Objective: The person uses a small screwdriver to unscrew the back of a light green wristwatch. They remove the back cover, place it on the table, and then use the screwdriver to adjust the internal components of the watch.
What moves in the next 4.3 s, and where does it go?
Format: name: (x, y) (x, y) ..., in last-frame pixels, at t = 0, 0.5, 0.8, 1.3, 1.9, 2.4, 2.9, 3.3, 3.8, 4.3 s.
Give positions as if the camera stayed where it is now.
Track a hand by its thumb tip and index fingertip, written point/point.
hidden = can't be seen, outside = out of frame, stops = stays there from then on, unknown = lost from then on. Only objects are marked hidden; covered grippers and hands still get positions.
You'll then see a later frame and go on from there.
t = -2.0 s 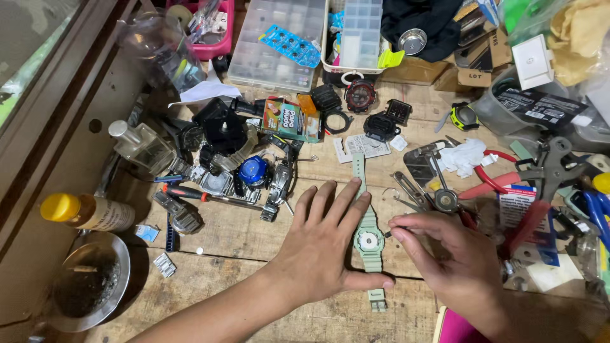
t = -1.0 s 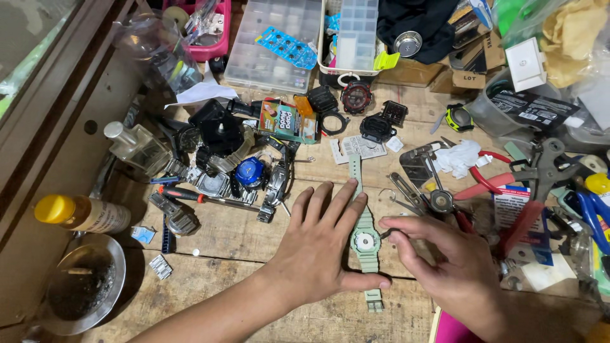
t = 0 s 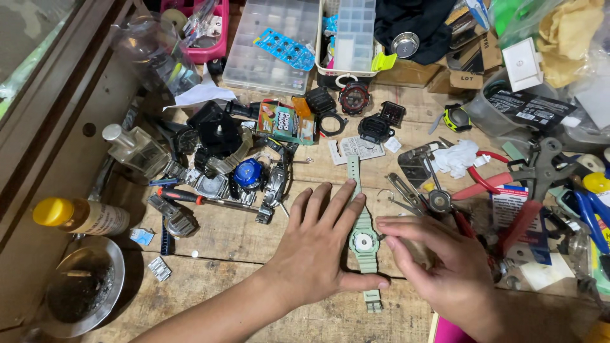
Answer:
small black screwdriver: (382, 236) (382, 236) (385, 235) (385, 232) (370, 231) (368, 232) (369, 237) (370, 236) (371, 236) (363, 236)
right hand: (391, 242)/(382, 228) (380, 243)/(379, 228) (393, 241)/(377, 223) (383, 244)/(375, 227) (376, 241)/(368, 220) (376, 240)/(367, 223) (367, 244)/(365, 228) (367, 243)/(366, 229) (365, 243)/(364, 227) (365, 246)/(358, 222)

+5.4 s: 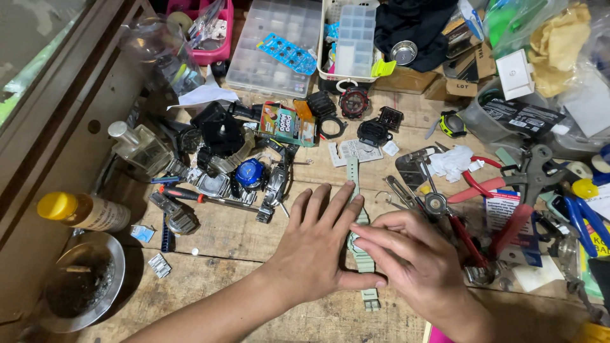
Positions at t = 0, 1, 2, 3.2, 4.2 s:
right hand: (360, 246)/(357, 224) (365, 245)/(355, 228) (361, 243)/(358, 232) (369, 252)/(368, 233) (368, 241)/(374, 240)

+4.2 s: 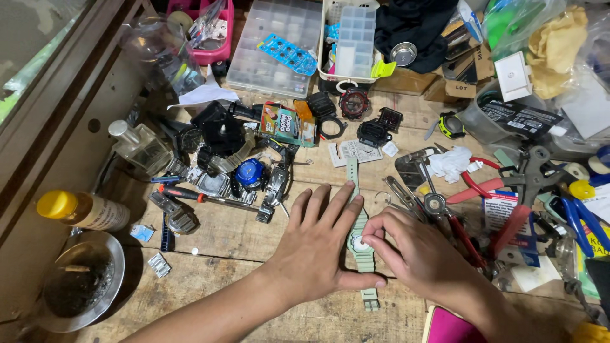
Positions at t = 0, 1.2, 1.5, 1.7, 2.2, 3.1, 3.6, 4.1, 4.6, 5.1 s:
small black screwdriver: hidden hidden hidden hidden (394, 227) (390, 228) (385, 233) (384, 236) (382, 237) hidden
right hand: (368, 241)/(373, 240) (371, 237)/(372, 238) (367, 239)/(369, 238) (371, 238)/(367, 232) (395, 226)/(389, 220) (387, 231)/(382, 224) (387, 239)/(375, 225) (390, 242)/(378, 227) (386, 243)/(375, 224) (414, 236)/(390, 231)

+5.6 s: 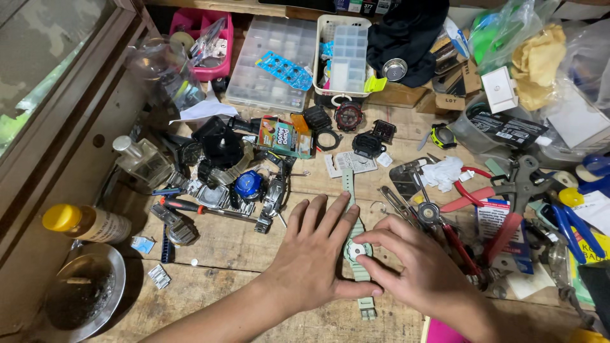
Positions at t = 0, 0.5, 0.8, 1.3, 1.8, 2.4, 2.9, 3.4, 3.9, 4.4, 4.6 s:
light green wristwatch: (356, 252) (356, 252) (356, 252) (356, 252) (356, 252) (358, 252) (364, 242) (369, 234) (366, 238) (377, 226) (372, 235)
small black screwdriver: hidden hidden hidden hidden hidden (397, 258) (404, 260) (404, 251) (404, 253) (424, 246) (416, 255)
small white round watch cover: (356, 252) (355, 251) (357, 252) (380, 232) (385, 234) stops
left hand: (379, 293)/(356, 209) (379, 293)/(356, 209) (379, 293)/(356, 210) (379, 294)/(356, 208) (380, 296)/(357, 205) (335, 242)/(369, 217) (352, 235)/(353, 212) (334, 223)/(339, 205) (331, 236)/(337, 233) (336, 227)/(341, 219) (339, 226)/(346, 206)
right hand: (360, 260)/(357, 243) (366, 248)/(367, 250) (364, 247)/(365, 247) (389, 231)/(387, 229) (379, 246)/(386, 240) (353, 272)/(381, 255) (367, 262)/(386, 266) (375, 252)/(394, 251) (382, 255)/(394, 252) (383, 245)/(399, 245) (381, 249)/(394, 258)

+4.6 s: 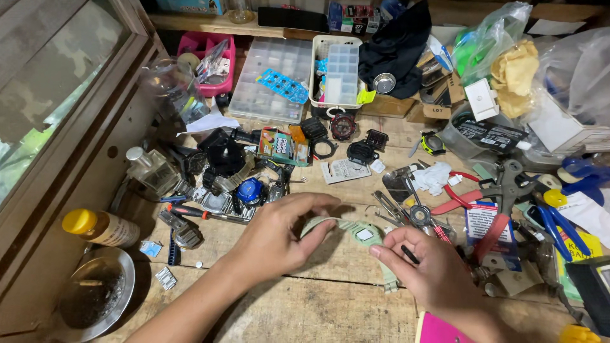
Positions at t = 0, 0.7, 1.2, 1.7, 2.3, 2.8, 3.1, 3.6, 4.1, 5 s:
light green wristwatch: (365, 234) (336, 266) (335, 256) (347, 261) stops
small black screwdriver: (409, 254) (383, 284) hidden hidden hidden hidden hidden hidden hidden (421, 236)
left hand: (334, 225)/(340, 207) (322, 240)/(334, 220) (331, 225)/(320, 193) (343, 248)/(360, 240) (347, 296)/(354, 218) stops
right hand: (375, 250)/(388, 258) (347, 286)/(366, 290) (353, 305)/(344, 292) (352, 300)/(349, 296) (375, 296)/(367, 292) (381, 249)/(383, 229) (380, 246)/(383, 232) (385, 245)/(387, 245) (377, 240)/(377, 234) (388, 237)/(390, 237)

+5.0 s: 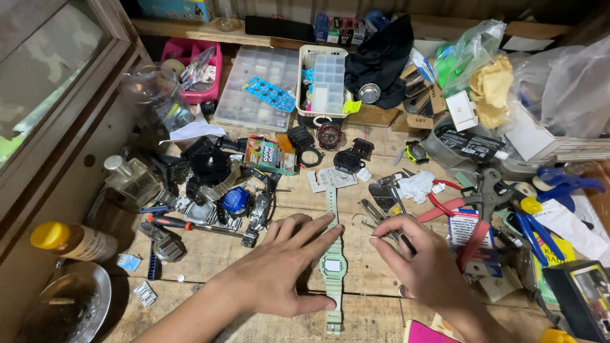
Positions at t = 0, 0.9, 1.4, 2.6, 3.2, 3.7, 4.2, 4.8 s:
small black screwdriver: (406, 244) (394, 239) hidden hidden hidden hidden hidden hidden
small white round watch cover: (373, 237) (355, 236) (355, 236) (333, 264) stops
left hand: (332, 309)/(341, 227) (335, 307)/(341, 227) (335, 307)/(340, 227) (334, 307)/(339, 225) (335, 307)/(339, 227) (335, 307)/(346, 227) (335, 307)/(332, 258) (335, 307)/(328, 269)
right hand: (374, 245)/(377, 245) (372, 237)/(370, 229) (363, 235)/(363, 231) (344, 261)/(350, 260) (342, 264)/(349, 261) (360, 255)/(356, 249) (346, 267)/(342, 259) (343, 262)/(342, 257)

